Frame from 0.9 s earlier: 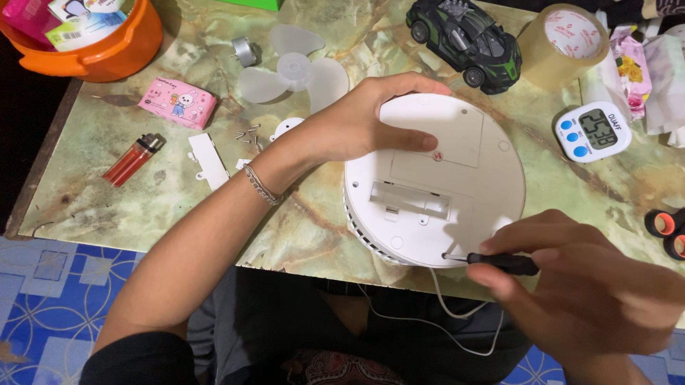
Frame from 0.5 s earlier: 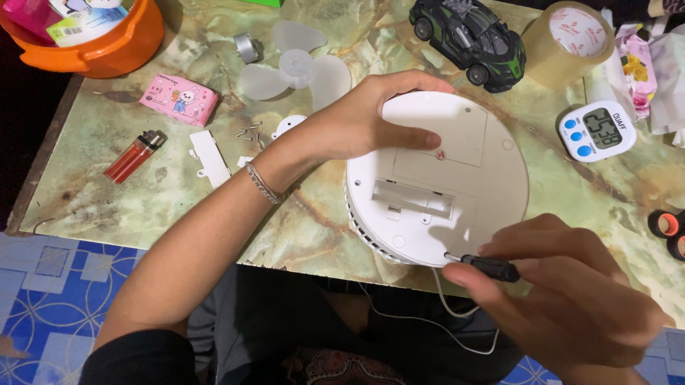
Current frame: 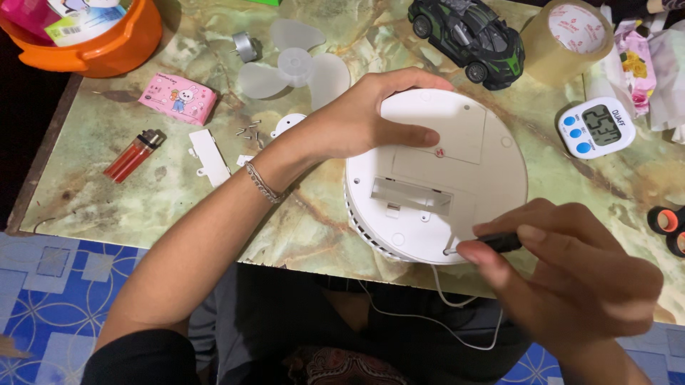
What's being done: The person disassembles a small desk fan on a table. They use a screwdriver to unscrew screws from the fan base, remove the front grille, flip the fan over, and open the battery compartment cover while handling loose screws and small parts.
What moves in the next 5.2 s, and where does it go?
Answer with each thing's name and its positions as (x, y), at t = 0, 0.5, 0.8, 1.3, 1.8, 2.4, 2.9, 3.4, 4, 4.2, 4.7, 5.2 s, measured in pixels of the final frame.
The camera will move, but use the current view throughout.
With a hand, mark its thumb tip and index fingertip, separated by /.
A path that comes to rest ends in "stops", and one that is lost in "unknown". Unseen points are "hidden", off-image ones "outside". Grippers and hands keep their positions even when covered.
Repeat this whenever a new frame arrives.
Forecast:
small black-handled screwdriver: (487, 245) (483, 251) (490, 260) (486, 257) (486, 256) (493, 258) (490, 242) (512, 259) (479, 264) (475, 265) (490, 242) (485, 266)
right hand: (470, 250)/(526, 220) (474, 262)/(509, 231) (488, 278)/(497, 236) (459, 264)/(509, 239) (474, 265)/(510, 233) (481, 268)/(482, 236) (496, 249)/(508, 217) (497, 262)/(570, 233) (464, 268)/(496, 253) (462, 279)/(490, 245) (481, 248)/(521, 217) (481, 271)/(479, 236)

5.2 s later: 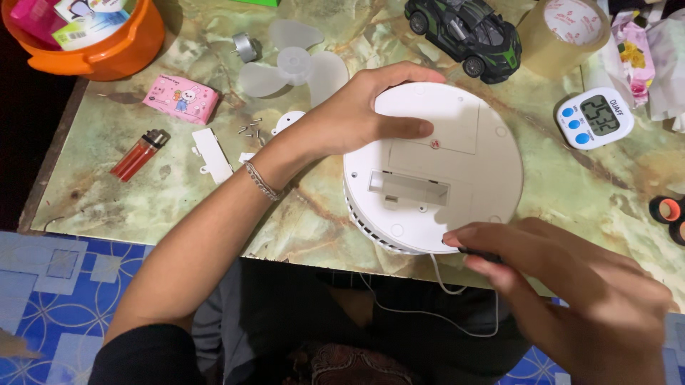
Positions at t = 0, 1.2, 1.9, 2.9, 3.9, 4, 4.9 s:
small black-handled screwdriver: (478, 255) hidden hidden hidden hidden hidden (490, 245)
left hand: (427, 132)/(441, 83) (520, 264)/(589, 251) (517, 267)/(495, 245) (487, 252)/(479, 217) (492, 262)/(458, 254) (489, 264)/(453, 264) (503, 282)/(543, 257)
right hand: (475, 260)/(472, 225) (490, 257)/(507, 238) (496, 246)/(506, 201) (487, 262)/(487, 239) (478, 259)/(498, 210) (475, 258)/(496, 214) (480, 245)/(476, 204)

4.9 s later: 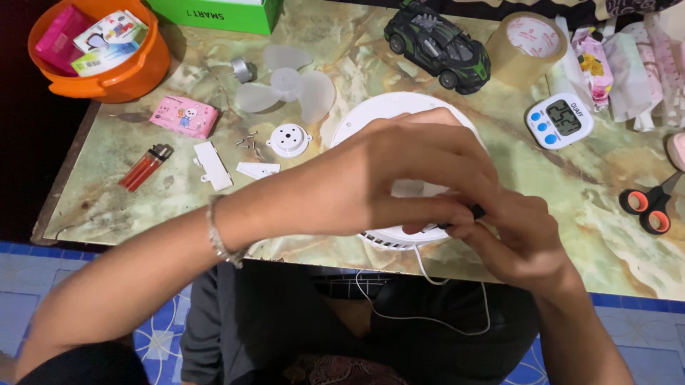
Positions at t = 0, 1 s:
small black-handled screwdriver: (462, 217) (459, 194)
left hand: (465, 233)/(495, 210) (469, 211)/(457, 183)
right hand: (460, 227)/(454, 190) (449, 224)/(503, 180)

